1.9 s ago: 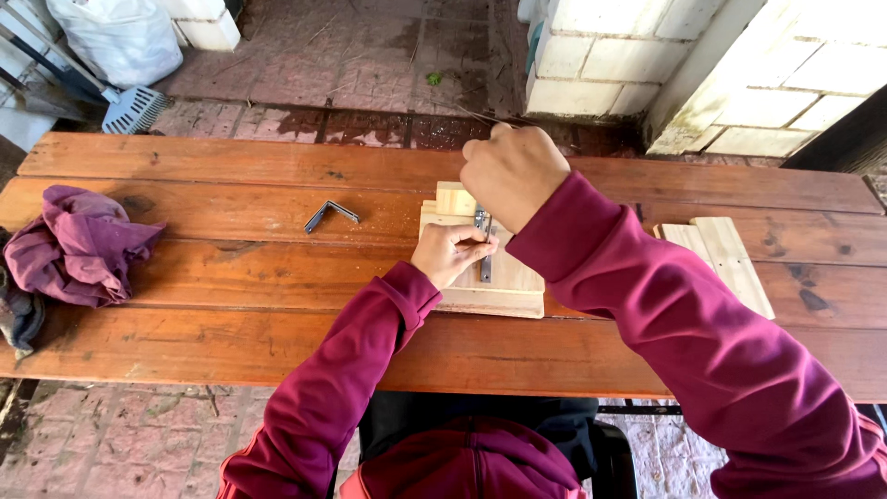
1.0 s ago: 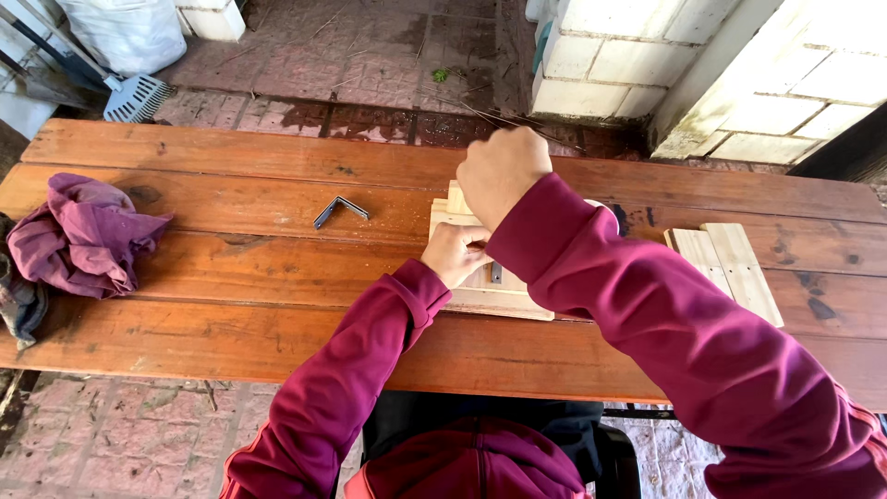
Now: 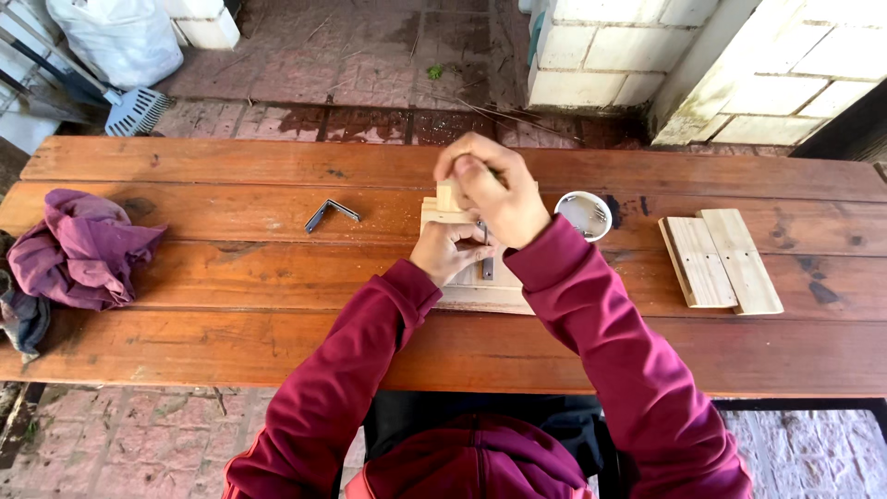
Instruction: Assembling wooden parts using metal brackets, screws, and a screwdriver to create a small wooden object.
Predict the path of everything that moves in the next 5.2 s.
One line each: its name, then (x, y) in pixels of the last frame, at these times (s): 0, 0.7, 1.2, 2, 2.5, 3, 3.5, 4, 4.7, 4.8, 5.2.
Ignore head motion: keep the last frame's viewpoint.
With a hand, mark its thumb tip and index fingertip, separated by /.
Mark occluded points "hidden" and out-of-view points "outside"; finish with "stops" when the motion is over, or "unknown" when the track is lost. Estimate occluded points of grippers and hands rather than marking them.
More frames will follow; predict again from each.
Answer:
green and black screwdriver: (484, 222) (649, 234) (692, 207) (684, 270) (672, 260) (659, 248) stops
right hand: (462, 164)/(438, 173) (694, 194)/(655, 202) (677, 202)/(653, 209) (626, 279)/(649, 269) (579, 201)/(581, 199) (566, 200)/(575, 201) (584, 191)/(590, 190) (496, 270)/(496, 268) (491, 280)/(488, 277) stops

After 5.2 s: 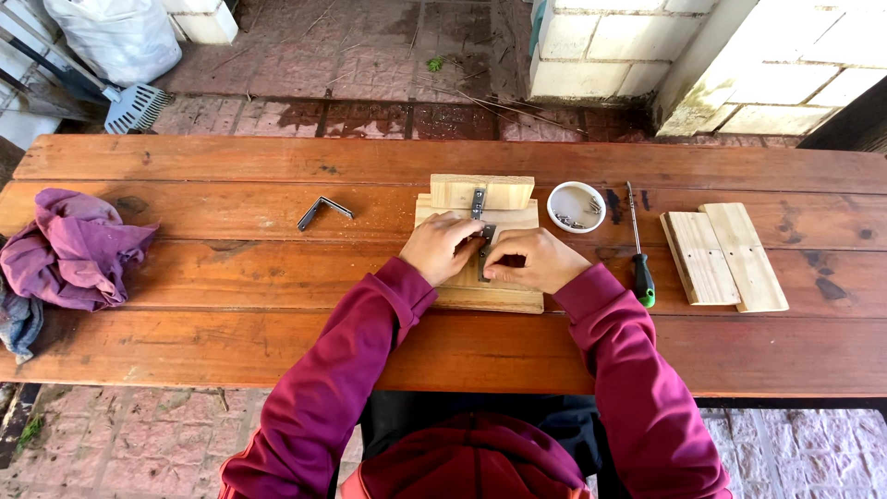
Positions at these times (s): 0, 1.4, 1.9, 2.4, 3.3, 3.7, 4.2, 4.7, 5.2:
green and black screwdriver: (639, 251) (639, 251) (639, 251) (639, 251) (639, 251) (642, 247) (414, 216) (401, 218) (420, 218)
left hand: (479, 240)/(482, 231) (478, 239)/(483, 230) (478, 237)/(492, 211) (481, 238)/(492, 217) (480, 241)/(492, 211) (459, 220)/(469, 189) (478, 234)/(484, 215) (488, 242)/(488, 237) (486, 237)/(482, 233)
right hand: (484, 273)/(485, 269) (487, 273)/(480, 269) (485, 272)/(480, 267) (483, 276)/(482, 270) (570, 242)/(575, 235) (684, 264)/(702, 243) (536, 184)/(540, 145) (489, 191)/(467, 144) (489, 183)/(455, 154)

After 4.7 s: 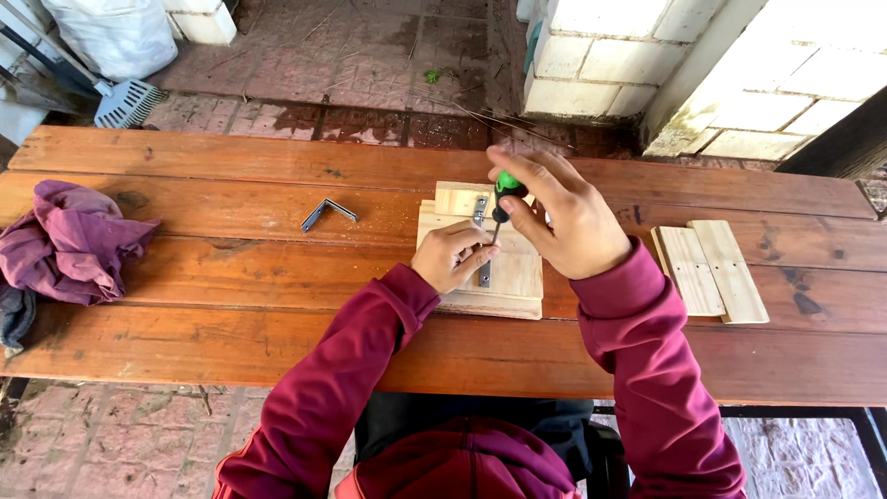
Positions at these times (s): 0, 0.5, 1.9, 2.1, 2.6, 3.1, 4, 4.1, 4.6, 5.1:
green and black screwdriver: (502, 205) (513, 208) (511, 199) (503, 212) (515, 227) (569, 222) (576, 240) (563, 248) (557, 258) (557, 253)
left hand: (495, 248)/(494, 243) (492, 243)/(489, 240) (488, 248)/(480, 245) (487, 248)/(479, 244) (494, 249)/(480, 256) (497, 256)/(489, 253) (499, 278)/(491, 273) stops
right hand: (507, 197)/(490, 152) (508, 190)/(478, 161) (493, 188)/(502, 176) (477, 193)/(488, 183) (475, 200)/(486, 174) (507, 227)/(514, 208) (505, 222)/(514, 228) (493, 228)/(508, 215) (489, 221)/(502, 218) (497, 214)/(504, 221)

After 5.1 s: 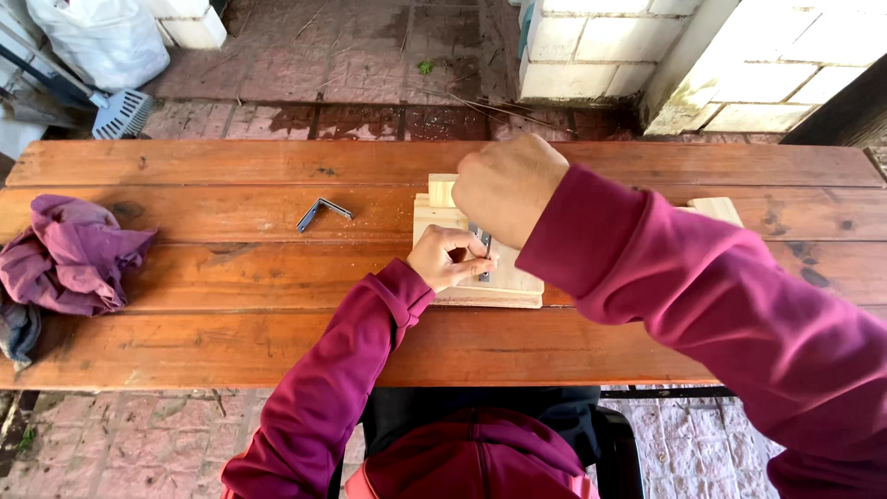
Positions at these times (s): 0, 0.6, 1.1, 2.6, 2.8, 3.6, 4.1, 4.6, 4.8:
right hand: (487, 203)/(495, 210) (484, 198)/(489, 211) (485, 198)/(484, 218) (488, 205)/(492, 219) (481, 202)/(490, 219) (467, 201)/(477, 216) (444, 210)/(458, 216) (471, 200)/(484, 219) (479, 190)/(492, 212)

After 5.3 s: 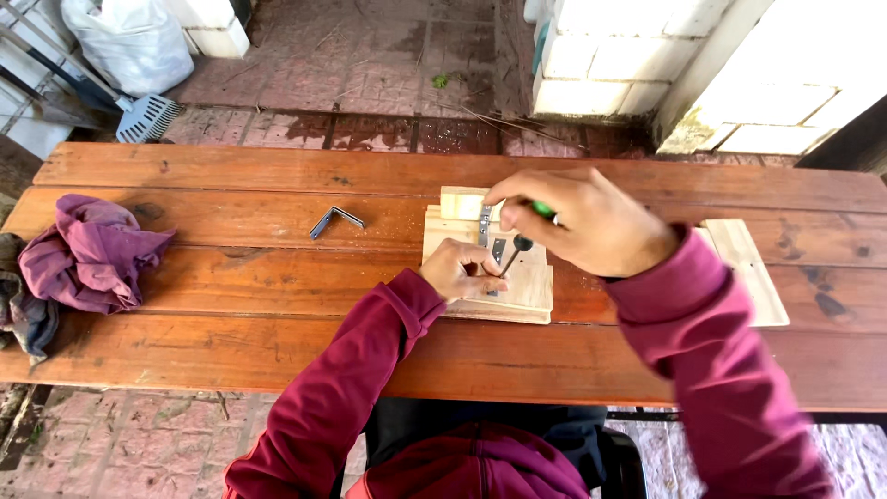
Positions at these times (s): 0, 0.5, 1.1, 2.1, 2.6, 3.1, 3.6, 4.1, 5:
green and black screwdriver: (524, 238) (519, 255) (567, 246) (544, 225) (526, 226) (523, 226) (539, 212) (535, 217) (551, 212)
small wooden board: (516, 287) (495, 293) (506, 287) (511, 291) (512, 289) (506, 292) (485, 293) (510, 287) (511, 282)
metal corner bracket: (496, 261) (496, 257) (495, 253) (493, 289) (492, 287) (491, 289) (497, 258) (494, 275) (494, 276)
left hand: (506, 286)/(502, 273) (502, 294)/(491, 282) (501, 295)/(499, 281) (506, 281)/(498, 279) (504, 281)/(489, 277) (499, 285)/(487, 283) (498, 277)/(495, 276) (495, 259)/(496, 254) (499, 257)/(496, 250)
right hand: (507, 212)/(500, 214) (512, 185)/(500, 222) (557, 180)/(523, 181) (500, 256)/(489, 237) (489, 257)/(486, 250) (487, 259)/(491, 255) (486, 276)/(501, 278) (497, 234)/(494, 219) (504, 226)/(496, 223)

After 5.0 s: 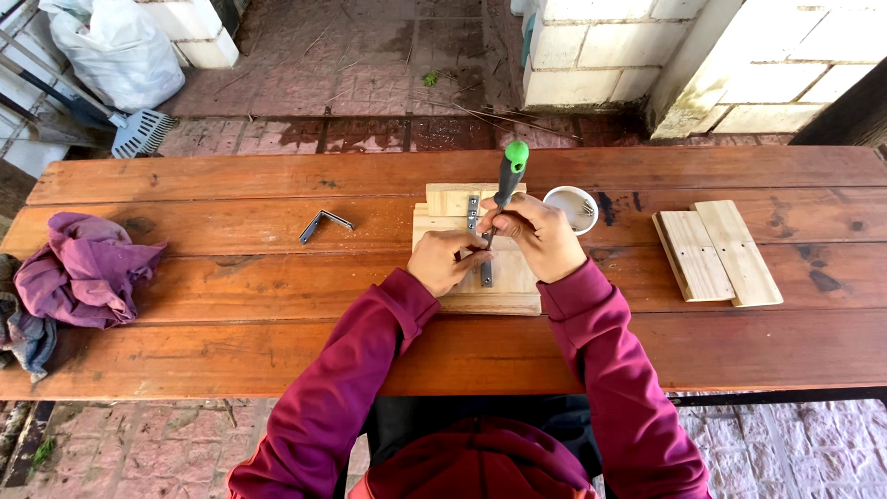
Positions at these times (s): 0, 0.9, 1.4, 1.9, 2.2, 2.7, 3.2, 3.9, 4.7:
green and black screwdriver: (503, 197) (507, 197) (638, 170) (628, 232) (629, 244) stops
small wooden board: (503, 274) (500, 276) (503, 273) (501, 274) (499, 271) (434, 210) (461, 209) (473, 267) (395, 239)
metal corner bracket: (486, 269) (486, 268) (489, 260) (488, 264) (485, 259) (404, 192) (436, 205) (493, 276) (419, 251)
left hand: (490, 251)/(488, 244) (487, 249)/(488, 244) (476, 244)/(470, 241) (487, 254)/(483, 242) (480, 240)/(476, 243) (406, 189)/(408, 198) (421, 200)/(415, 203) (474, 267)/(493, 218) (409, 208)/(393, 180)
right hand: (490, 218)/(483, 215) (485, 218)/(490, 216) (639, 202)/(645, 188) (626, 269)/(627, 257) (595, 234)/(605, 236) (521, 220)/(509, 193) (466, 264)/(476, 212) (514, 238)/(492, 235) (469, 256)/(470, 251)

